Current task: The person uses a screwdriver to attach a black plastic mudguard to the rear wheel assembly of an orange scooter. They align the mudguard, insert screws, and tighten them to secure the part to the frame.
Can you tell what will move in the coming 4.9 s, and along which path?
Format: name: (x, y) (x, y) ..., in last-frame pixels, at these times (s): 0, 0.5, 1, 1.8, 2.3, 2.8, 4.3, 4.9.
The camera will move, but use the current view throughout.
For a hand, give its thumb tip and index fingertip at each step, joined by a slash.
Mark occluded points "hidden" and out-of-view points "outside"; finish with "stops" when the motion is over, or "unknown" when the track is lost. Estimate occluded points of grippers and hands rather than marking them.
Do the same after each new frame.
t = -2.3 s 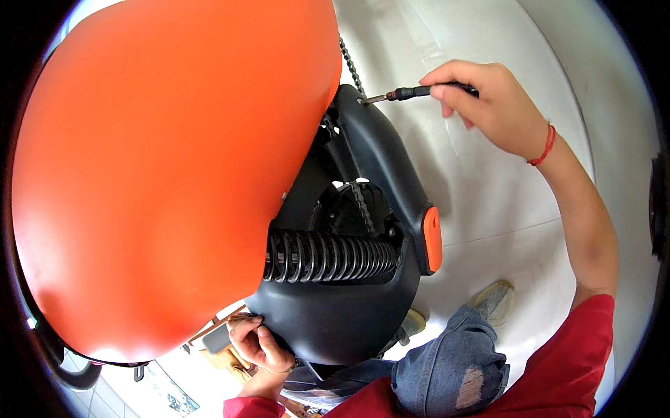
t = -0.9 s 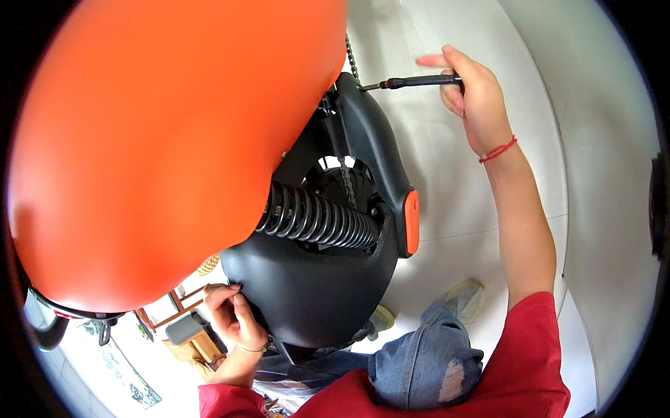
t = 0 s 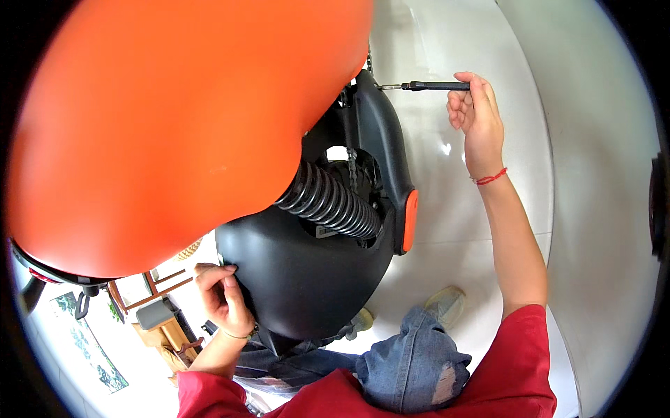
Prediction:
black L-shaped screwdriver: (429, 86) (435, 92) (441, 88) (436, 89) (437, 97) (435, 84) (437, 104) (433, 90)
left hand: (228, 277)/(228, 272) (443, 223)/(457, 216) (423, 79)/(441, 84) (414, 79)/(433, 85) (412, 76)/(429, 84) (414, 75)/(430, 81) (406, 79)/(421, 87) (411, 83)/(432, 90)
right hand: (482, 79)/(455, 78) (474, 95)/(460, 98) (463, 102)/(465, 110) (472, 94)/(471, 112) (471, 96)/(466, 110) (475, 81)/(471, 99) (450, 106)/(451, 98) (466, 77)/(462, 103)

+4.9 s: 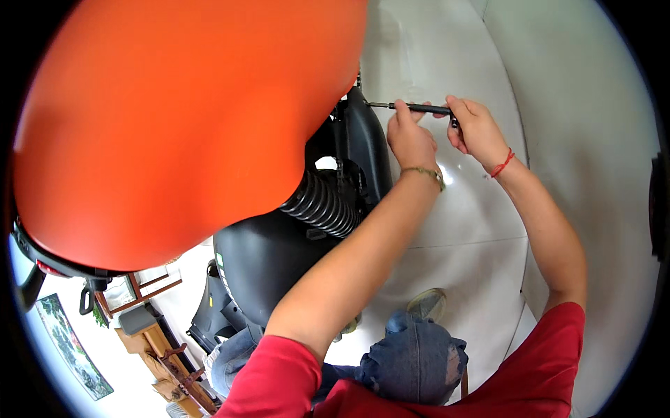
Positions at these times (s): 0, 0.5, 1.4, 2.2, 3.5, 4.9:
black L-shaped screwdriver: (417, 108) (418, 93) hidden (377, 119) (434, 113) (422, 99)
black plastic side guard with orange reflector: (371, 152) (371, 152) (372, 148) (371, 145) (379, 138) (379, 138)
left hand: (397, 100)/(416, 107) (436, 241)/(445, 237) (390, 310)/(393, 297) (432, 257)/(434, 243) (453, 112)/(468, 119) (408, 96)/(425, 89)
right hand: (448, 97)/(442, 119) (428, 102)/(440, 101) (342, 119)/(383, 122) (356, 132)/(380, 132) (472, 126)/(464, 106) (456, 117)/(445, 100)

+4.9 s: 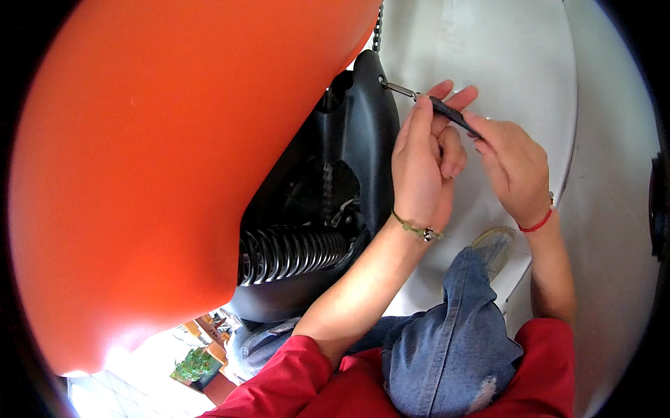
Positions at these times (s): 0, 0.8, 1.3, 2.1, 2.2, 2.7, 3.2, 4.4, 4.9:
black L-shaped screwdriver: (442, 108) (452, 118) (451, 106) (459, 115) (459, 107) (451, 121) (432, 106) (392, 80) (391, 80)
black plastic side guard with orange reflector: (375, 141) (375, 141) (375, 141) (375, 141) (375, 141) (375, 141) (375, 141) (367, 152) (371, 151)
left hand: (421, 101)/(450, 91) (425, 92)/(452, 98) (424, 87)/(449, 91) (418, 85)/(446, 97) (421, 82)/(448, 93) (421, 92)/(445, 97) (382, 198)/(364, 176) (408, 226)/(358, 182) (415, 230)/(373, 182)
right hand: (480, 144)/(472, 121) (492, 116)/(478, 110) (501, 119)/(491, 111) (522, 135)/(508, 119) (514, 131)/(504, 128) (479, 138)/(471, 135) (442, 112)/(443, 119) (346, 105)/(388, 91) (353, 93)/(382, 98)

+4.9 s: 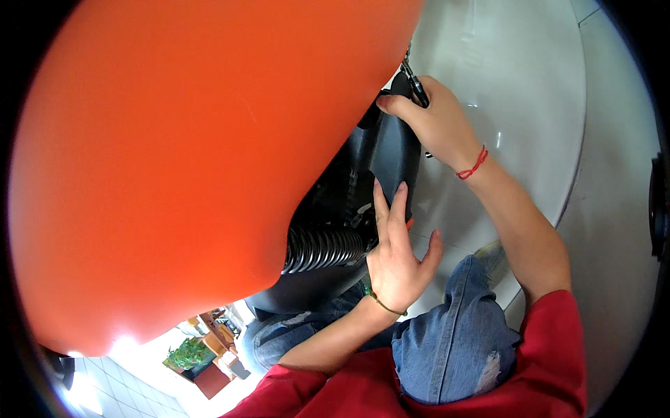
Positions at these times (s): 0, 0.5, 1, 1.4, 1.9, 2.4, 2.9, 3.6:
black L-shaped screwdriver: (419, 92) (432, 94) (426, 102) (451, 102) (438, 94) (441, 76) (463, 92) (452, 103)
small silver screw: (409, 98) (409, 98) (409, 98) (409, 98) (407, 96) (412, 89) (433, 89) (427, 95)
black plastic side guard with orange reflector: (397, 157) (399, 143) (398, 154) (402, 146) (400, 145) (403, 141) (400, 143) (427, 131)
left hand: (431, 233)/(397, 185) (425, 232)/(386, 180) (424, 235)/(385, 181) (430, 233)/(389, 179) (426, 232)/(389, 176) (427, 230)/(392, 173) (429, 242)/(383, 182) (430, 166)/(394, 91)
right hand: (385, 102)/(408, 108) (407, 99)/(411, 107) (388, 119)/(397, 107) (429, 102)/(427, 105) (418, 100)/(420, 95) (423, 99)/(422, 92) (440, 95)/(433, 90) (432, 100)/(423, 94)

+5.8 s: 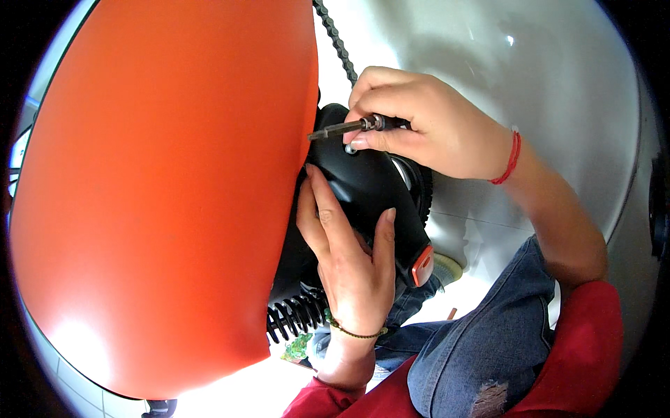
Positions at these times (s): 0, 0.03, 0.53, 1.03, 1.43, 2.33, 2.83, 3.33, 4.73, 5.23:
black L-shaped screwdriver: (385, 122) (384, 122) (402, 100) (406, 103) (395, 99) (421, 99) (481, 179) (473, 186) (451, 137) (447, 152)
small silver screw: (350, 148) (349, 149) (362, 137) (364, 135) (365, 136) (362, 136) (362, 136) (362, 136) (365, 130) (363, 136)
black plastic side guard with orange reflector: (371, 190) (370, 191) (379, 183) stops
left hand: (385, 217)/(312, 172) (385, 218)/(311, 173) (394, 209)/(322, 161) (395, 208)/(321, 160) (394, 207)/(322, 160) (393, 207)/(324, 165) (461, 245)/(429, 200) (414, 165)/(450, 160) (411, 139)/(440, 118) (401, 146)/(436, 131)
right hand: (363, 143)/(363, 124) (361, 144)/(362, 126) (373, 134)/(377, 119) (375, 128)/(368, 119) (373, 132)/(364, 123) (391, 125)/(388, 107) (481, 195)/(456, 143) (523, 212)/(513, 175) (489, 154)/(477, 131) (489, 194)/(479, 145)

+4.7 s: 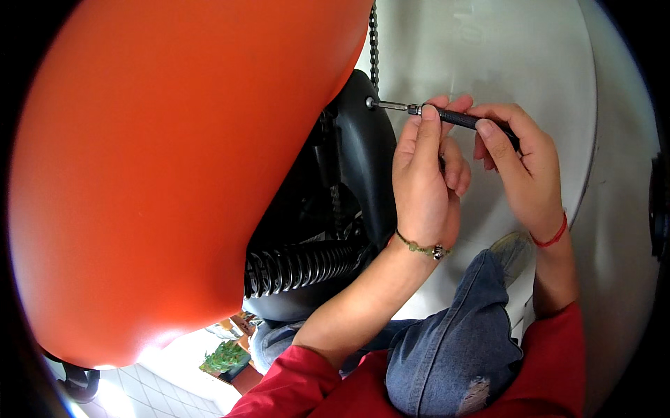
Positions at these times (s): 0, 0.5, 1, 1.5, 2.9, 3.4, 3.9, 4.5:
black L-shaped screwdriver: (452, 117) (451, 125) (446, 124) (440, 128) (439, 145) (442, 137) (437, 148) (438, 140)
small silver screw: (371, 102) (372, 103) (365, 104) (366, 104) (364, 107) stops
left hand: (422, 109)/(444, 103) (413, 111)/(442, 109) (407, 105)/(436, 106) (396, 98)/(432, 101) (401, 111)/(428, 122) (410, 113)/(438, 122) (402, 107)/(428, 119) (404, 115)/(435, 127)
right hand: (482, 135)/(474, 117) (480, 167)/(480, 121) (490, 145)/(494, 121) (488, 163)/(482, 178) (482, 154)/(478, 163) (490, 174)/(480, 173) (500, 172)/(491, 147) (493, 148)/(472, 168)

